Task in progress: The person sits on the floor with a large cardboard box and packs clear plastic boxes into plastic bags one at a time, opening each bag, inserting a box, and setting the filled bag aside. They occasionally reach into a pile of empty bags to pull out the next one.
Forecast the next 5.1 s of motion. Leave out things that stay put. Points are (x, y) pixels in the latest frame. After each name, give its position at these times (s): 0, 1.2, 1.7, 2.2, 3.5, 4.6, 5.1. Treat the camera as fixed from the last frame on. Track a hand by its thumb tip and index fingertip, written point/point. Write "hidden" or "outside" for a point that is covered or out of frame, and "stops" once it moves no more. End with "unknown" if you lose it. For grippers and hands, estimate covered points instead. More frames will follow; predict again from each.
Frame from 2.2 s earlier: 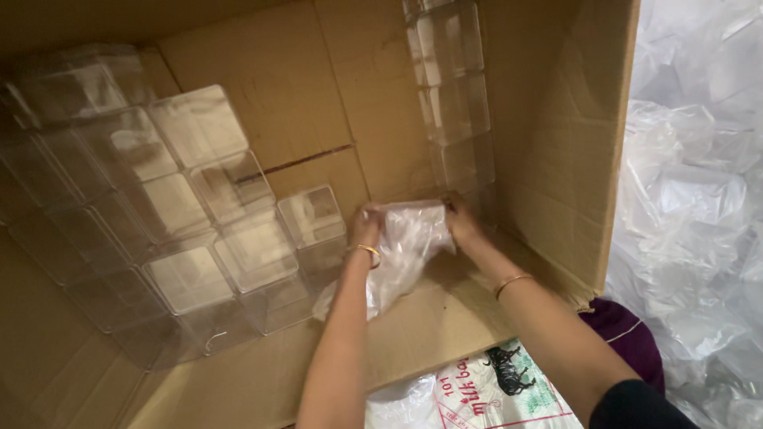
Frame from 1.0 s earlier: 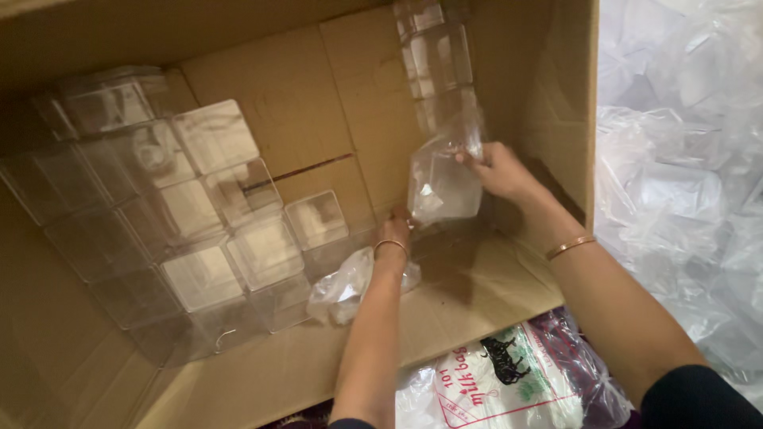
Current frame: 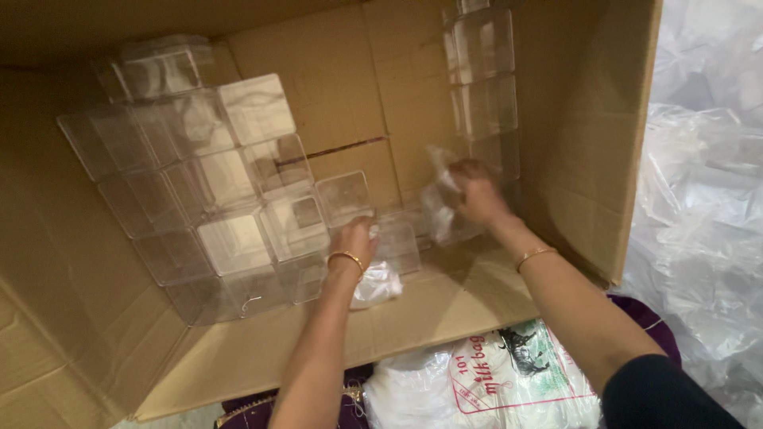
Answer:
clear plastic box: (453, 217) (443, 240) (416, 222) stops
clear plastic bag: (447, 203) (442, 230) (424, 205) stops
clear plastic bag: hidden hidden hidden (362, 249) (380, 267) (380, 246) (397, 265)
clear plastic bag: (373, 280) (357, 290) (372, 278) (352, 268) (369, 282) (343, 282) (323, 285)
left hand: (376, 237)/(374, 223) (381, 251)/(374, 219) (356, 233)/(351, 217) (343, 213)/(342, 202) (376, 233)/(380, 227) (345, 228)/(338, 230) (356, 226)/(355, 219)
right hand: (443, 202)/(441, 171) (457, 237)/(443, 207) (422, 214)/(416, 181) (381, 217)/(378, 216) (407, 230)/(403, 228) (410, 202)/(411, 193) (421, 229)/(406, 213)

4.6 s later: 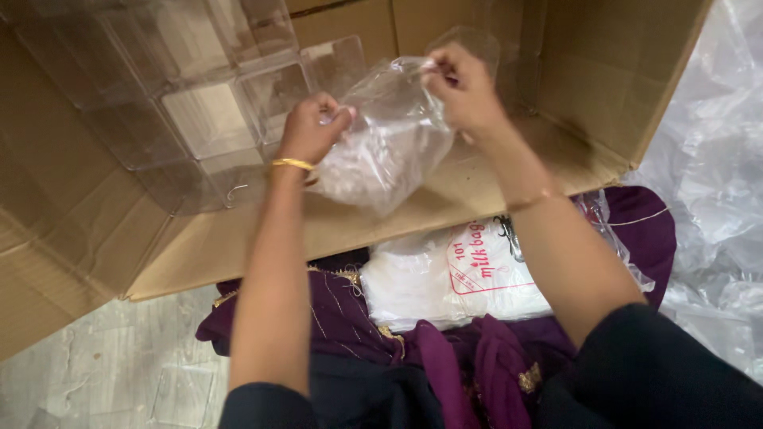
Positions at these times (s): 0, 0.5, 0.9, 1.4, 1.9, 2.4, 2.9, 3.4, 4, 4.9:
clear plastic box: hidden (404, 141) (404, 143) (415, 131) (432, 170) (466, 118) (480, 109) stops
clear plastic bag: (387, 133) (401, 159) (401, 161) (413, 139) (432, 141) (466, 96) (487, 77) stops
clear plastic bag: hidden hidden hidden hidden hidden hidden (390, 148) (395, 130) (406, 147) (401, 159)
clear plastic bag: (346, 173) (323, 180) (335, 191) (336, 189) (372, 168) (382, 152) (375, 172) (372, 162) (353, 173) hidden
left hand: (348, 112)/(339, 115) (357, 115)/(356, 108) (362, 114)/(368, 120) (365, 107)/(369, 121) (379, 95)/(372, 86) (351, 87)/(369, 82) (375, 108)/(384, 112) (371, 107)/(364, 105) (375, 121)/(371, 126) (379, 137)/(374, 145)
right hand: (423, 81)/(425, 70) (429, 118)/(414, 100) (418, 99)/(416, 101) (420, 86)/(410, 96) (435, 94)/(425, 100) (428, 82)/(434, 40) (413, 99)/(407, 105) (420, 81)/(420, 78) (439, 120)/(432, 94) (425, 126)/(412, 108)

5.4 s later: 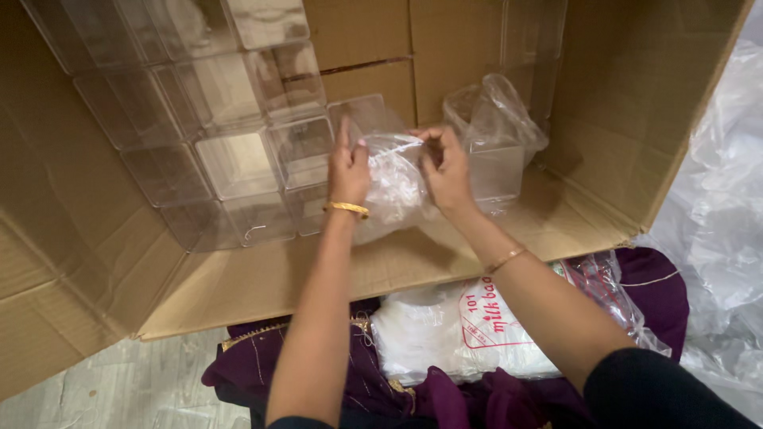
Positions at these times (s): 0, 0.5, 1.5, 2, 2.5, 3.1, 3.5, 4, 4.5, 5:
clear plastic box: hidden (353, 145) (346, 134) (346, 156) (349, 215) (425, 179) (425, 168) stops
clear plastic bag: (391, 176) (350, 173) (347, 152) (354, 179) (358, 208) (424, 161) (424, 126) stops
clear plastic bag: hidden hidden hidden hidden hidden hidden hidden (374, 173) (385, 172) (336, 170)
clear plastic bag: hidden hidden (341, 212) (337, 217) (349, 207) (366, 194) (367, 185) (360, 194) (371, 214) hidden
left hand: (362, 146)/(349, 122) (318, 131)/(323, 123) (311, 111)/(311, 101) (289, 122)/(299, 128) (350, 113)/(351, 114) (344, 101)/(347, 90) (322, 89)/(338, 76) (356, 121)/(351, 120) (354, 122)/(364, 140) (286, 144)/(278, 141)
right hand: (421, 154)/(420, 143) (378, 136)/(373, 120) (368, 94)/(354, 92) (344, 130)/(350, 124) (382, 190)/(371, 179) (433, 167)/(432, 139) (395, 97)/(393, 88) (385, 123)/(385, 123) (394, 103)/(387, 107) (355, 107)/(351, 104)

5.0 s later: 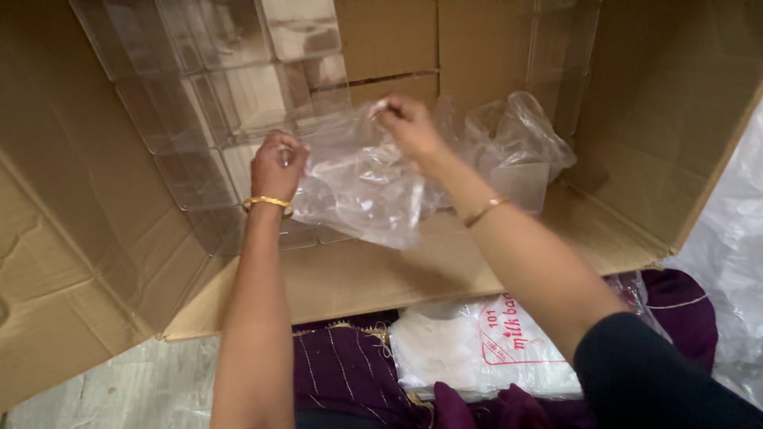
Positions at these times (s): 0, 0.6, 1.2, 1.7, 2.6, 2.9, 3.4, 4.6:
clear plastic box: hidden (347, 164) (358, 175) (367, 177) (404, 162) (421, 184) (452, 208) (457, 199)
clear plastic bag: (358, 179) (351, 194) (376, 180) (383, 178) (412, 174) (424, 184) (446, 187) (460, 156)
clear plastic bag: hidden hidden (355, 235) (362, 236) (371, 234) hidden hidden hidden
left hand: (309, 152)/(301, 149) (299, 143)/(310, 143) (320, 154)/(324, 152) (319, 172)/(321, 176) (343, 115)/(343, 126) (350, 100)/(357, 113) (362, 82)/(367, 97) (416, 198)/(429, 171)
right hand: (380, 117)/(377, 114) (381, 131)/(377, 127) (387, 152)/(375, 153) (397, 154)/(383, 157) (429, 138)/(414, 146) (448, 113)/(437, 127) (470, 104)/(455, 111) (520, 84)/(503, 93)

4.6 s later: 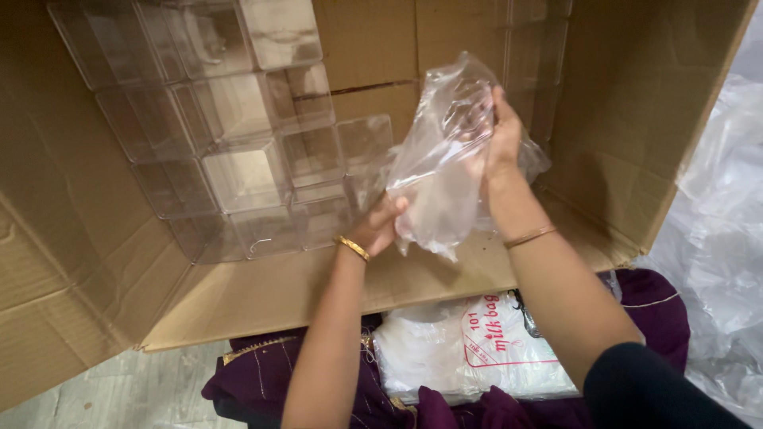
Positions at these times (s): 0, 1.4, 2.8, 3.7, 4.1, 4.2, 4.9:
clear plastic box: (439, 203) (407, 175) (410, 210) (409, 214) (402, 214) (403, 213) (405, 206)
clear plastic bag: (441, 161) (417, 143) (409, 196) (408, 197) (398, 199) (400, 198) (408, 191)
left hand: (398, 202)/(411, 176) (391, 162)/(379, 127) (394, 199)/(385, 182) (396, 199)/(384, 183) (390, 196)/(377, 184) (389, 194)/(377, 181) (415, 215)/(374, 183)
right hand: (496, 91)/(480, 100) (415, 179)/(422, 127) (418, 206)/(415, 175) (413, 216)/(407, 192) (408, 220)/(406, 194) (404, 222)/(405, 198) (404, 230)/(435, 170)

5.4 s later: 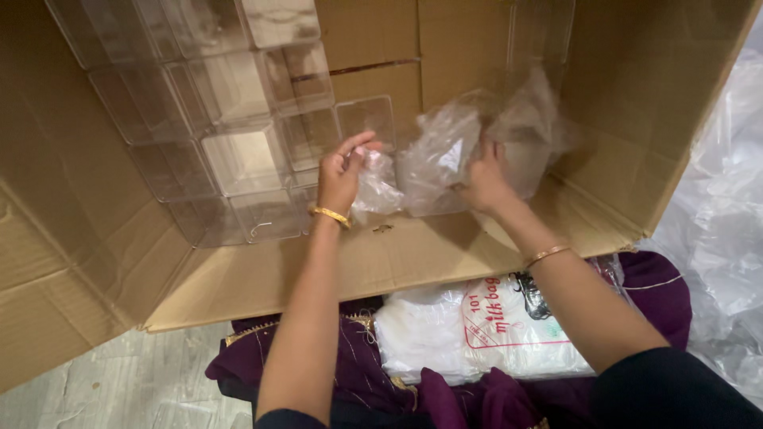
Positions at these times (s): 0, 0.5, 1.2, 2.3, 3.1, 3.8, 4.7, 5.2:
clear plastic box: (519, 161) (512, 164) (512, 164) (512, 164) (512, 164) hidden (516, 138) hidden
clear plastic box: (432, 179) (432, 179) (432, 179) (432, 179) hidden hidden (433, 147) hidden
clear plastic box: hidden hidden hidden (333, 188) (435, 221) (469, 199) (502, 237) outside
clear plastic bag: (438, 161) (438, 161) (438, 161) (438, 161) (438, 161) hidden (476, 155) hidden
clear plastic bag: (376, 185) (375, 172) (417, 145) (360, 198) (433, 202) (470, 189) (496, 222) outside
left hand: (364, 150)/(372, 134) (367, 121)/(377, 113) (353, 119)/(347, 118) (295, 158)/(304, 161) (395, 107)/(397, 111) (450, 141)/(455, 125) (383, 183)/(388, 172) (394, 203)/(398, 200)
right hand: (449, 188)/(458, 139) (392, 148)/(394, 146) (422, 72)/(427, 71) (369, 148)/(360, 148) (441, 178)/(445, 181) (444, 160)/(449, 103) (481, 146)/(479, 141) outside

